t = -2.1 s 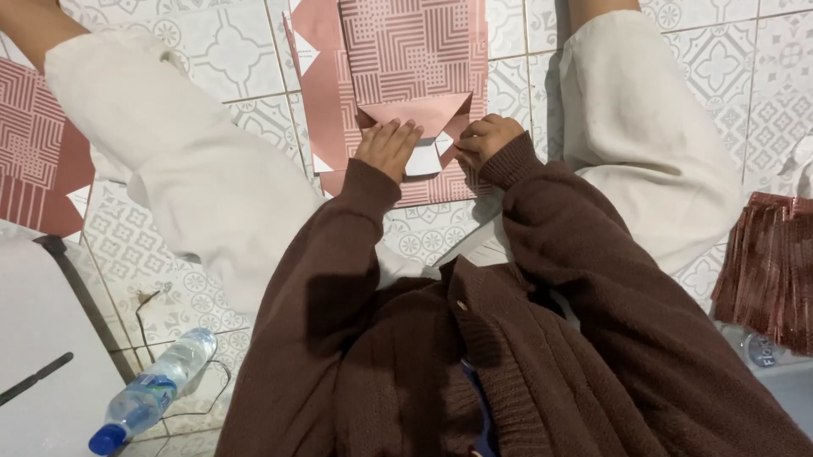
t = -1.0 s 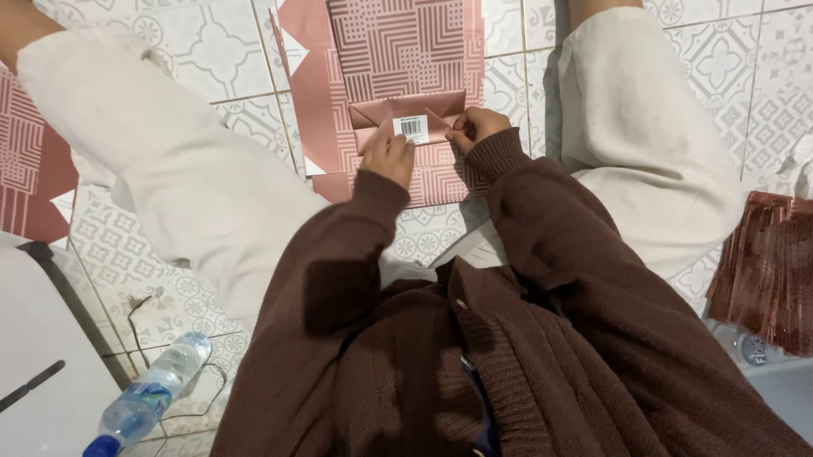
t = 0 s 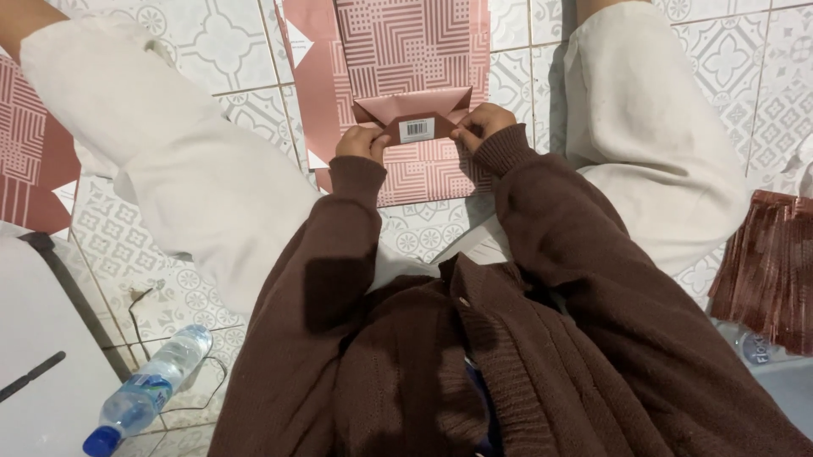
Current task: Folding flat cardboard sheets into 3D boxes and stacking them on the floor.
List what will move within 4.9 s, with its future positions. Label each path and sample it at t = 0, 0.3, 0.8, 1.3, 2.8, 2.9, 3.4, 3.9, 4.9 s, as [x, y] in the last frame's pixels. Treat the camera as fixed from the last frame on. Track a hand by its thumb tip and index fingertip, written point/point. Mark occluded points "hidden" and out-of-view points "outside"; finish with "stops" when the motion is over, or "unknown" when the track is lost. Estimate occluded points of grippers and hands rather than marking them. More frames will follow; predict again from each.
left hand: [390, 134]/[383, 135] [384, 134]/[380, 131] [390, 137]/[384, 134] [409, 178]/[405, 140] [410, 186]/[404, 135] [412, 186]/[405, 135] [403, 187]/[369, 151] [404, 184]/[382, 145] [396, 127]/[378, 92]
right hand: [455, 128]/[459, 127] [452, 130]/[460, 130] [452, 130]/[463, 129] [449, 130]/[460, 129] [473, 145]/[481, 142] [464, 140]/[463, 110] [407, 172]/[404, 123] [393, 175]/[389, 139] [453, 149]/[451, 130]

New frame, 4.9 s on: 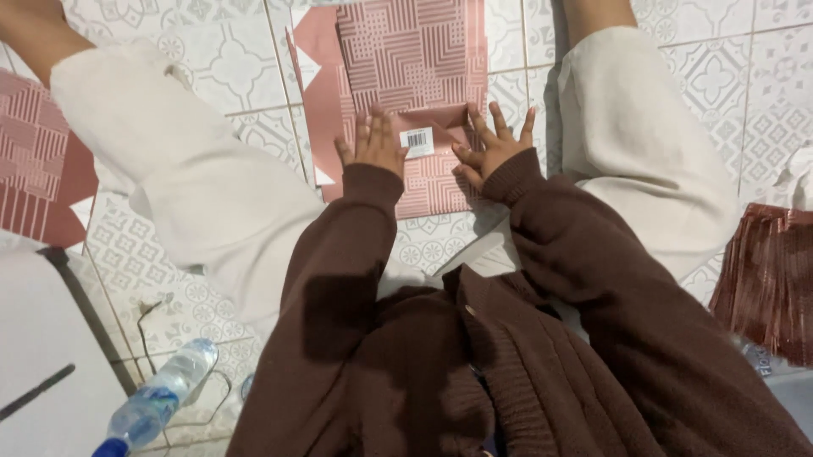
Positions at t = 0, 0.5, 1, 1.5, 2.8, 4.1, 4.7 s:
left hand: [403, 147]/[386, 115] [400, 151]/[382, 117] [383, 146]/[370, 117] [389, 155]/[378, 125] [374, 162]/[377, 121] [403, 158]/[372, 116] [377, 165]/[375, 122]
right hand: [458, 168]/[455, 150] [393, 157]/[417, 104] [436, 134]/[446, 99] [417, 165]/[408, 138] [395, 176]/[393, 148] [413, 157]/[440, 109] [464, 146]/[460, 110]

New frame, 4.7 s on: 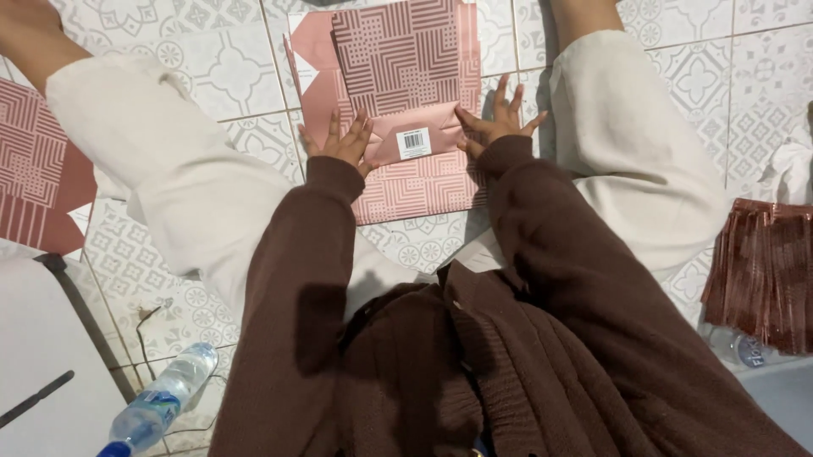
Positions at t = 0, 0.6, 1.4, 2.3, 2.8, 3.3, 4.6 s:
pink patterned paper bag with barcode: [400, 81] [401, 86] [395, 77] [405, 88] [403, 102] outside outside
left hand: [374, 162]/[372, 120] [384, 147]/[361, 110] [390, 153]/[375, 119] [392, 147]/[366, 111] [388, 151]/[353, 129] outside outside
right hand: [459, 142]/[454, 107] [439, 134]/[450, 105] [351, 77]/[340, 17] [450, 53]/[465, 39] [447, 131]/[461, 107] outside outside

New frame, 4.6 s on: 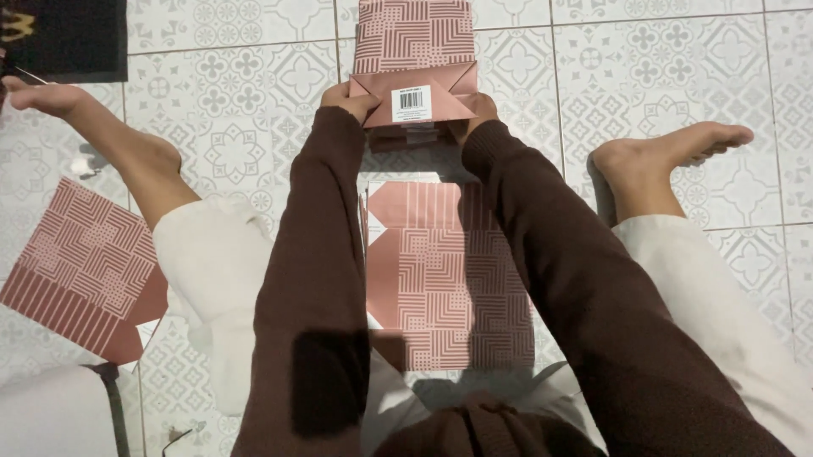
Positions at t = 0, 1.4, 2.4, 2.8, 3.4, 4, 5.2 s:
pink patterned paper bag with barcode: [414, 48] [414, 66] [436, 83] stops
flat pink patterned cardboard sheet: [445, 275] [445, 275] [445, 275] [452, 279] [466, 280] [465, 281] [457, 293]
left hand: [378, 97]/[375, 91] [383, 114]/[355, 92] [375, 173]/[334, 160] [402, 292]/[383, 269] [397, 286]/[387, 272] [390, 299]/[382, 280] [390, 307]/[386, 293]
right hand: [453, 118]/[468, 111] [454, 101]/[459, 77] [537, 196]/[552, 177] [505, 286]/[516, 276] [535, 303]/[543, 292] [545, 298]/[551, 287] [528, 303]/[526, 283]

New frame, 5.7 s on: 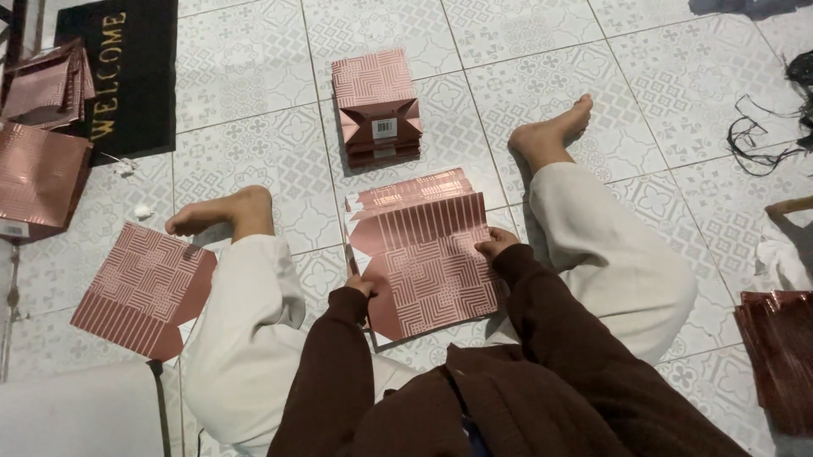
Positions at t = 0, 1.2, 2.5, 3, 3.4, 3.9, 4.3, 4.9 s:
left hand: [377, 287]/[372, 282] [374, 284]/[364, 279] [378, 286]/[368, 280] [377, 286]/[366, 281] [377, 284]/[366, 280] [377, 284]/[367, 281] [375, 285]/[364, 281] [373, 267]/[366, 264]
right hand: [479, 246]/[479, 233] [480, 238]/[481, 237] [472, 231]/[485, 223] [479, 229]/[485, 218] [474, 228]/[484, 224] [475, 228]/[484, 215] [470, 224]/[479, 213] [475, 222]/[480, 220]

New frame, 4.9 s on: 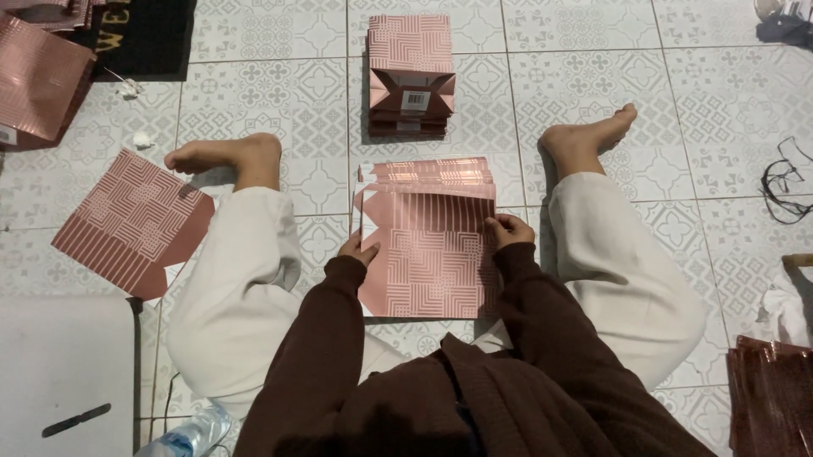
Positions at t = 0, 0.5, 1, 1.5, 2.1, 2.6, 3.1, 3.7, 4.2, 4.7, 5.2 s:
right hand: [487, 218]/[493, 217] [496, 214]/[500, 210] [487, 222]/[495, 214] [482, 228]/[485, 219] [476, 232]/[498, 218] [489, 219]/[499, 217] [496, 225]/[502, 222] [480, 239]/[487, 230] [496, 235]/[496, 232] [498, 230]/[499, 224] [485, 237]/[491, 241]

